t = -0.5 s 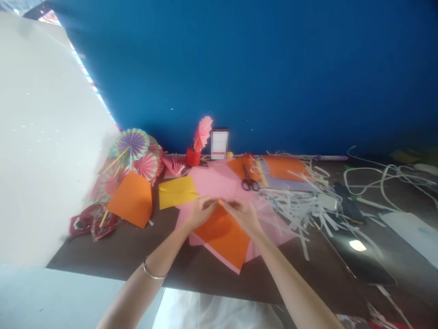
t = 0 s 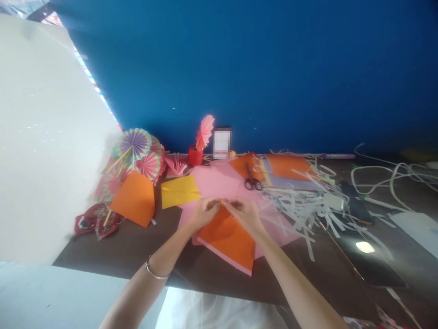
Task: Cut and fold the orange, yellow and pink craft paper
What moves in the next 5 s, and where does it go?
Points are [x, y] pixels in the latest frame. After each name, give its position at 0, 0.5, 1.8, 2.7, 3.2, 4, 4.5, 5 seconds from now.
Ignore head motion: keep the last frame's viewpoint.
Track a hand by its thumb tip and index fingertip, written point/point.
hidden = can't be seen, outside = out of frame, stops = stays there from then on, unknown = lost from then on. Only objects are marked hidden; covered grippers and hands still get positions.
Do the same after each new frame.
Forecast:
orange paper sheet: [229, 236] [229, 236] [227, 235] [229, 234] [229, 227] [229, 226] [229, 225] [228, 222]
yellow paper strip: [228, 207] [229, 207] [241, 223] [227, 203] [227, 203] stops
left hand: [219, 204]/[226, 202] [220, 204]/[226, 202] [219, 200]/[222, 202] [219, 200]/[223, 201] [218, 197]/[217, 206] [217, 196]/[217, 203] [223, 200]/[225, 202] [218, 196]/[219, 201]

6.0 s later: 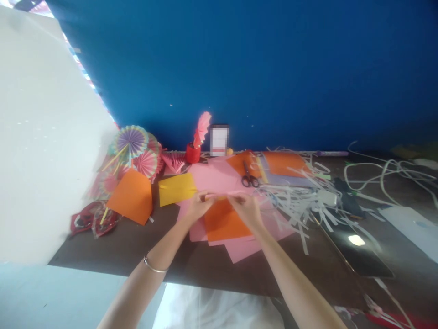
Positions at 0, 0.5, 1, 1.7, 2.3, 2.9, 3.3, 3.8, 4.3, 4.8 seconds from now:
orange paper sheet: [227, 219] [226, 219] [225, 216] [227, 216] [227, 216] [230, 218] [229, 229] [228, 232] [225, 203] [224, 183]
yellow paper strip: [221, 196] [221, 196] [223, 194] [224, 194] [224, 193] [225, 193] [220, 200] [219, 202] [232, 184] [239, 179]
yellow paper strip: [177, 188] [177, 188] [177, 188] [177, 188] [177, 188] [177, 188] [177, 188] [177, 188] [178, 188] [199, 189]
left hand: [217, 197]/[220, 195] [217, 195]/[223, 193] [214, 193]/[219, 190] [215, 194]/[220, 191] [214, 193]/[217, 189] [212, 192]/[214, 188] [219, 203]/[216, 205] [219, 204]/[212, 211] [191, 192]/[194, 188] [201, 185]/[201, 184]
right hand: [228, 195]/[227, 198] [229, 197]/[228, 198] [234, 192]/[236, 195] [235, 193]/[235, 196] [234, 192]/[243, 191] [241, 189]/[244, 189] [229, 194]/[231, 191] [229, 195]/[228, 197] [247, 188]/[252, 179] [225, 199]/[226, 188]

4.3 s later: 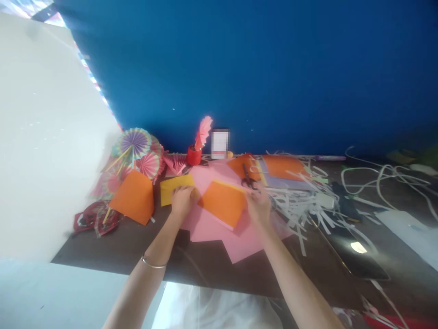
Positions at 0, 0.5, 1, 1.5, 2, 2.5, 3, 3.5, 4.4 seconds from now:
orange paper sheet: [225, 203] [224, 183] stops
yellow paper strip: [179, 189] [200, 189] [214, 195] [220, 197] [221, 199] [220, 203] [220, 202] [213, 197] [213, 207]
white tape backing strip: hidden hidden hidden hidden hidden hidden hidden [230, 194] [249, 186]
left hand: [191, 193]/[194, 190] [201, 186]/[201, 185] [211, 193]/[214, 193] [215, 197]/[217, 199] [218, 202]/[222, 202] [218, 205]/[223, 205] [217, 206]/[223, 204] [206, 200]/[209, 201] [202, 196]/[202, 199]
right hand: [246, 190]/[251, 181] [225, 200]/[225, 190] [219, 203]/[221, 194] [227, 201]/[224, 194] [225, 200]/[220, 200] [225, 203]/[218, 204] [224, 203]/[218, 204] [240, 192]/[238, 192] [229, 201]/[232, 189]

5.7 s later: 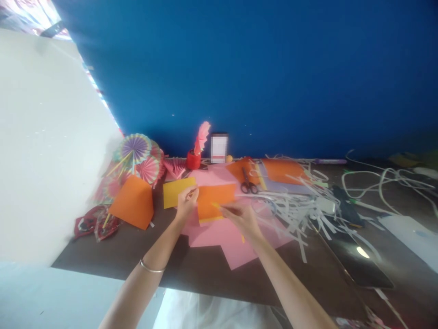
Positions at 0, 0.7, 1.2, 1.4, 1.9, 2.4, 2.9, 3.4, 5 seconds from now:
orange paper sheet: [216, 201] [223, 229] [224, 228] [224, 228] [224, 228] [223, 227] [224, 226] [225, 226] [220, 222]
yellow paper strip: [211, 219] [224, 244] [224, 244] [224, 244] [225, 245] [225, 243] [226, 243] [227, 243] [219, 239]
yellow paper strip: [227, 216] [222, 207] [221, 205] [221, 205] [221, 206] [220, 204] stops
left hand: [199, 190]/[199, 188] [215, 203]/[218, 202] [215, 205]/[217, 203] [215, 206]/[218, 203] [217, 205]/[219, 204] [214, 201]/[216, 203] [213, 201]/[214, 202] [215, 200]/[216, 208] unknown

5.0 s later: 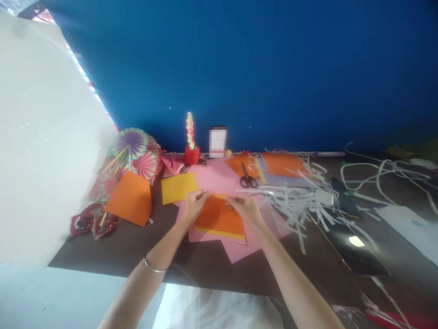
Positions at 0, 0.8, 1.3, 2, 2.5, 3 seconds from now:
right hand: [226, 197]/[226, 202] [227, 196]/[226, 202] [228, 197]/[227, 201] [236, 196]/[242, 207] [237, 199]/[237, 206] [237, 199]/[237, 204]

